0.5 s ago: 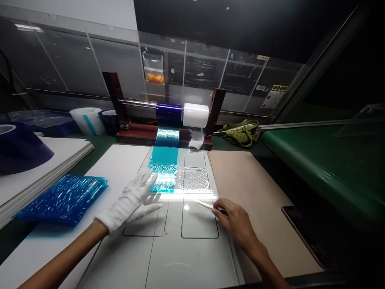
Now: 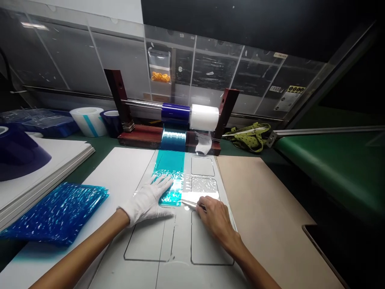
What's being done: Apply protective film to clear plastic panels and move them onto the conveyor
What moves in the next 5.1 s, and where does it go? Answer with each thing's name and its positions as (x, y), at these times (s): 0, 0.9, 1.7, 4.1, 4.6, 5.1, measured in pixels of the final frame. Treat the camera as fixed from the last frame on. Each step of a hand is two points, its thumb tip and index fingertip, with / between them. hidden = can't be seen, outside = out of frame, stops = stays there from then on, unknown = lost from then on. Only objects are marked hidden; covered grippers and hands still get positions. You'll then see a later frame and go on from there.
craft knife: (196, 205) (261, 228) (243, 213) (277, 236) stops
blue protective film strip: (170, 169) (160, 198) (154, 211) stops
clear protective film strip: (203, 144) (203, 144) (204, 157) (249, 268) stops
left hand: (174, 216)/(173, 180) (130, 253)/(159, 239) (207, 220)/(204, 188) unknown
right hand: (200, 206)/(199, 211) (265, 230)/(263, 228) (247, 212)/(245, 215) unknown

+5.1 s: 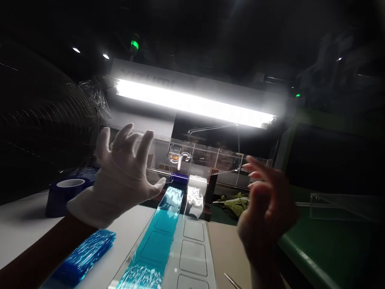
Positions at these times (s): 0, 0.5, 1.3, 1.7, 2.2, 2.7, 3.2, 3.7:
clear plastic panel: (150, 157) (138, 150) (166, 234) (171, 240) (164, 253) (165, 287) outside outside
clear plastic panel: (214, 149) (204, 146) (233, 255) (230, 243) (199, 265) outside hidden hidden
clear plastic sprue: (181, 158) (165, 154) (192, 241) (194, 242) (183, 257) (181, 280) hidden hidden
left hand: (166, 174)/(151, 132) (157, 168)/(143, 124) (167, 241)/(171, 203) (168, 262)/(174, 207) (154, 280)/(163, 218) unknown
right hand: (257, 181)/(244, 157) (262, 174)/(235, 145) outside/(251, 264) outside/(249, 259) outside/(224, 233) outside/(207, 250) outside/(202, 257) outside/(217, 288)

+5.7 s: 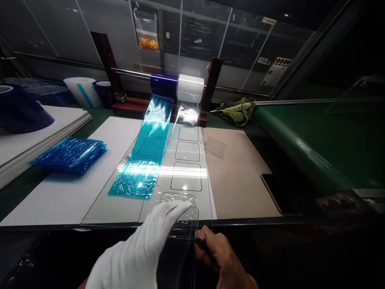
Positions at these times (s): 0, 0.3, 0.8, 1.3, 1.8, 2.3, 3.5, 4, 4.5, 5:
craft knife: (202, 243) (215, 246) (224, 250) (247, 194) (245, 191) stops
clear plastic panel: (180, 241) (189, 243) (196, 241) (188, 221) (177, 224) (175, 189) (184, 179) stops
clear plastic panel: (215, 147) (215, 147) (215, 147) (215, 147) (215, 147) (215, 147) (215, 140) (193, 178) (184, 195) (181, 195)
clear plastic sprue: hidden hidden hidden hidden hidden hidden (201, 139) (213, 169) (206, 188) (199, 189)
left hand: (165, 285)/(176, 212) outside/(198, 208) outside/(215, 203) (170, 238)/(178, 188) (142, 198)/(193, 191) (69, 202)/(128, 179) (131, 186)/(135, 174) (198, 203)/(172, 157) (191, 209)/(187, 162) (183, 205)/(189, 172)
right hand: outside/(203, 263) outside/(212, 266) outside/(216, 268) (229, 189)/(233, 185) (167, 257)/(171, 185) (187, 194)/(190, 159) (202, 132)/(203, 135) (230, 162)/(227, 162) (220, 179)/(208, 182) (205, 187)/(201, 195)

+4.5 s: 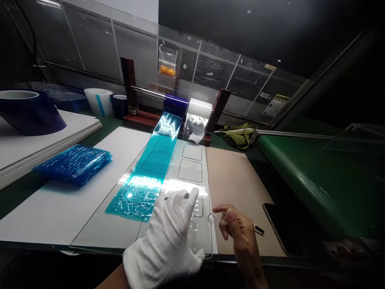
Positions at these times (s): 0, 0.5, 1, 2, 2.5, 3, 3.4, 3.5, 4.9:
craft knife: (257, 230) (257, 230) (257, 230) (257, 230) (257, 230) (241, 209) (201, 266) (197, 264) (254, 221)
clear plastic panel: (186, 221) (183, 221) (182, 221) hidden hidden (175, 243) (174, 267) (174, 268) (193, 230)
left hand: (195, 241)/(196, 187) (186, 234)/(195, 197) (202, 243)/(199, 191) unknown
right hand: (228, 211)/(214, 210) (213, 219)/(208, 226) (218, 216)/(215, 225) outside (320, 263)/(311, 260) (239, 210)/(232, 212) outside/(193, 288) outside/(193, 287) (236, 233)/(241, 218)

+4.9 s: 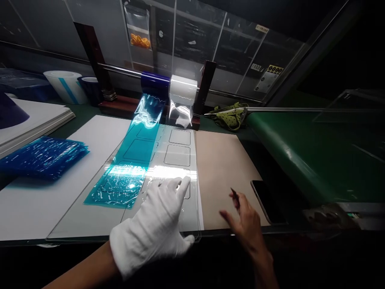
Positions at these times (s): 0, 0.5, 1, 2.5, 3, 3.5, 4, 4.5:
craft knife: (236, 197) (241, 197) (241, 197) (233, 192) (175, 200) (157, 193) (193, 197) (209, 197)
clear plastic panel: (174, 213) (170, 193) (171, 180) (175, 155) stops
left hand: (188, 229)/(189, 179) (182, 184)/(167, 165) (174, 183)/(139, 150) unknown
right hand: (219, 211)/(226, 197) (172, 226)/(197, 185) (180, 190)/(194, 158) (236, 193)/(239, 197) (180, 200)/(177, 197) (159, 192)/(161, 197) (189, 195)/(192, 204) (206, 198)/(208, 200)

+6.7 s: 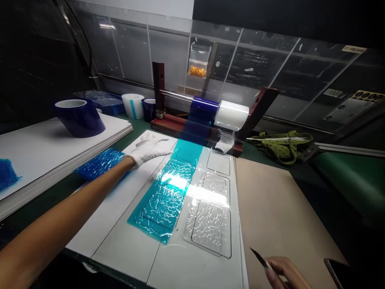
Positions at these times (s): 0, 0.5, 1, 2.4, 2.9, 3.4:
craft knife: hidden (214, 196) (277, 227) hidden hidden hidden
clear plastic panel: (207, 226) (207, 226) (207, 226) (198, 128) (193, 142) (188, 147)

